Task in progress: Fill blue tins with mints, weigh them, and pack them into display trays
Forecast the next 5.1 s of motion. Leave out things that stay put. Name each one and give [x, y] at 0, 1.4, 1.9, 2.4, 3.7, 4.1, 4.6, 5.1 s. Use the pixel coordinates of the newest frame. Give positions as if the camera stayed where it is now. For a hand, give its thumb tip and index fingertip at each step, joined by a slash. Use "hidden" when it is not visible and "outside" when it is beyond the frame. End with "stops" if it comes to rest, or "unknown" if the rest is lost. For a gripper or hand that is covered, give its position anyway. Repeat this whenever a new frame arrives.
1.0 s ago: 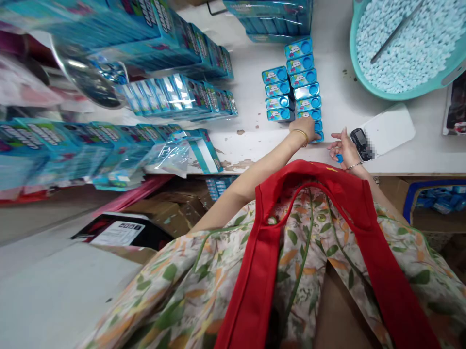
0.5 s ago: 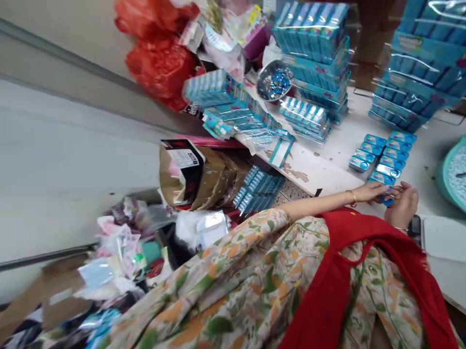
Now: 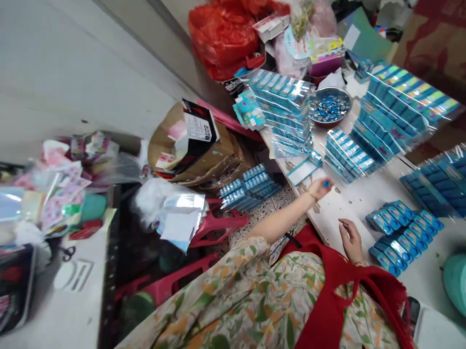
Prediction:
holographic sticker sheet: hidden [273, 116] [275, 106] hidden [299, 212] [355, 243] [355, 232] [363, 245]
left hand: [334, 171]/[337, 177] [272, 122]/[274, 121] [276, 110]/[273, 103] unknown
right hand: [341, 225]/[338, 221] [265, 94]/[257, 69] [266, 95]/[261, 73] [267, 95]/[262, 74] [353, 224]/[350, 204] [401, 238]/[394, 239] [384, 210]/[378, 211] [384, 212]/[380, 214]

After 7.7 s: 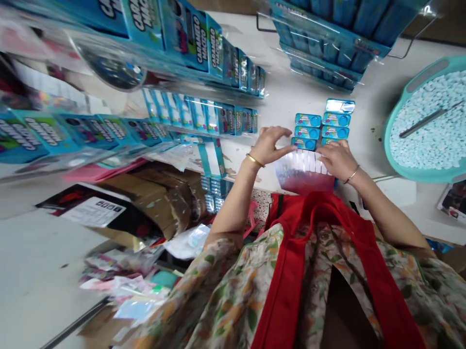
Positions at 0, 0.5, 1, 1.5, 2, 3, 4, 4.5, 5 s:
holographic sticker sheet: [306, 171] [319, 167] [320, 174] [318, 180] [327, 173] [327, 173] [320, 176] [322, 176] [330, 174]
shiny sticker strip: hidden hidden hidden hidden [339, 139] [340, 121] hidden hidden hidden
shiny sticker strip: hidden hidden hidden hidden hidden hidden hidden [327, 158] [341, 134]
left hand: [296, 145]/[293, 136] [316, 144]/[317, 144] [321, 155]/[327, 153] [310, 168]/[307, 169] [327, 132]/[324, 134] [335, 116]/[328, 105] [320, 158]/[323, 156] [316, 155]/[309, 157] [334, 130]/[335, 129]
right hand: [319, 156]/[317, 155] [330, 143]/[327, 145] [330, 145]/[326, 149] [332, 160]/[328, 150] [353, 137]/[344, 140] [348, 127]/[341, 121] [327, 150]/[328, 151] [337, 169]/[332, 157] [354, 133]/[350, 140]

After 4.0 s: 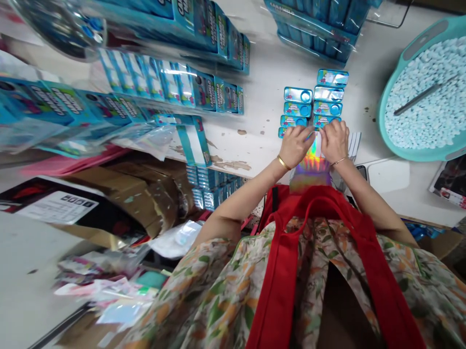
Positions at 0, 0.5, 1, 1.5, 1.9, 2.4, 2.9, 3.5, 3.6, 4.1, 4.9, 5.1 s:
holographic sticker sheet: [313, 162] [315, 159] [323, 157] [323, 157] [313, 156] [310, 165] [312, 166] [319, 160] [319, 160] [319, 160] [307, 163] [307, 164]
shiny sticker strip: hidden [320, 132] [335, 111] [333, 110] hidden hidden hidden hidden hidden hidden hidden hidden
left hand: [312, 139]/[316, 137] [307, 128]/[300, 131] [327, 106]/[328, 106] [328, 106]/[320, 93] [307, 122]/[307, 117] [305, 133]/[311, 130] [308, 161]/[308, 161] [323, 123]/[317, 129] [325, 120]/[322, 126] [324, 119]/[318, 111] [299, 136]/[304, 137] [301, 141]/[306, 140]
right hand: [320, 129]/[321, 133] [330, 143]/[325, 134] [348, 108]/[344, 118] [342, 111]/[338, 112] [324, 127]/[324, 119] [312, 130]/[316, 136] [310, 131]/[315, 136] [341, 124]/[340, 133] [345, 119]/[344, 129] [344, 120]/[342, 118] [306, 132]/[308, 137] [308, 131]/[311, 137]

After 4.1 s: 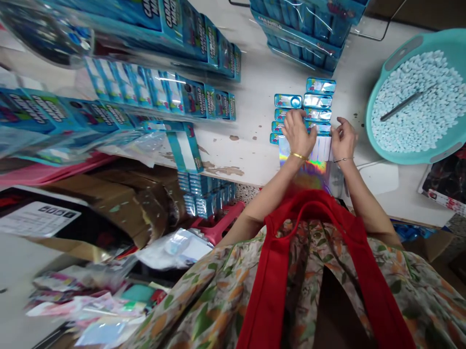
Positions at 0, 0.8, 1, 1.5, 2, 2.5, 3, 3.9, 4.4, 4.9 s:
holographic sticker sheet: [312, 164] [299, 168] [299, 169] [292, 183] [312, 187] [312, 187] [312, 187] [306, 203] [305, 203] [309, 197]
shiny sticker strip: hidden hidden hidden [291, 152] [323, 141] [323, 141] [323, 140] hidden hidden hidden
left hand: [314, 125]/[308, 117] [290, 142]/[295, 142] [292, 146]/[297, 145] [280, 155]/[274, 157] [315, 139]/[313, 143] [316, 139]/[315, 143] [317, 138]/[316, 135] [308, 171]/[310, 169] [303, 176]/[308, 167] [299, 181]/[299, 180]
right hand: [333, 126]/[332, 124] [296, 138]/[300, 142] [299, 136]/[302, 143] [303, 150]/[301, 143] [333, 141]/[332, 146] [332, 138]/[332, 144] [332, 138]/[331, 138] [317, 173]/[315, 174] [316, 178]/[319, 181] [321, 174]/[321, 177]

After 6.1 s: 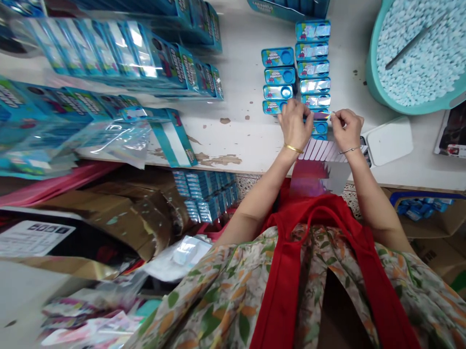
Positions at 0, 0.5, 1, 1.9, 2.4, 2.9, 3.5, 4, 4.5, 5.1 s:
holographic sticker sheet: [317, 167] [317, 167] [316, 166] [250, 187] [194, 156] [232, 164] [242, 177] [248, 152] [253, 149] [247, 150]
left hand: [313, 110]/[307, 116] [313, 110]/[303, 104] [295, 142]/[289, 139] [220, 191]/[231, 175] [127, 196]/[150, 180] [183, 180]/[165, 151] [184, 169]/[160, 145] [202, 134]/[195, 128] [243, 131]/[242, 127] [251, 117]/[254, 117]
right hand: [330, 111]/[330, 121] [330, 113]/[325, 114] [328, 147]/[332, 152] [230, 195]/[210, 151] [224, 166]/[210, 91] [260, 145]/[261, 100] [195, 172]/[214, 166] [257, 138]/[268, 138] [250, 127]/[261, 126] [241, 117]/[252, 116]

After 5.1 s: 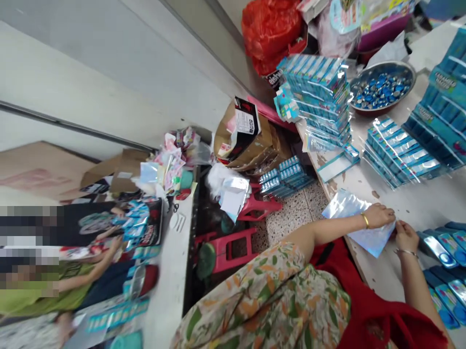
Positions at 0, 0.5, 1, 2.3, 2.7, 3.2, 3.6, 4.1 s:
holographic sticker sheet: [357, 220] [350, 215] stops
shiny sticker strip: hidden hidden [392, 240] [444, 300] hidden hidden hidden hidden
left hand: [391, 218]/[390, 218] [390, 217]/[392, 216] [388, 240]/[382, 240] [439, 287]/[428, 266] [410, 239]/[409, 233] [386, 218]/[385, 218] [381, 221]/[383, 222] [387, 219]/[385, 220]
right hand: [395, 219]/[396, 221] [393, 216]/[390, 221] [393, 227]/[393, 223] [463, 318]/[450, 303] [433, 299]/[433, 273] [383, 238]/[380, 222] [385, 242]/[376, 228] [384, 238]/[375, 227]

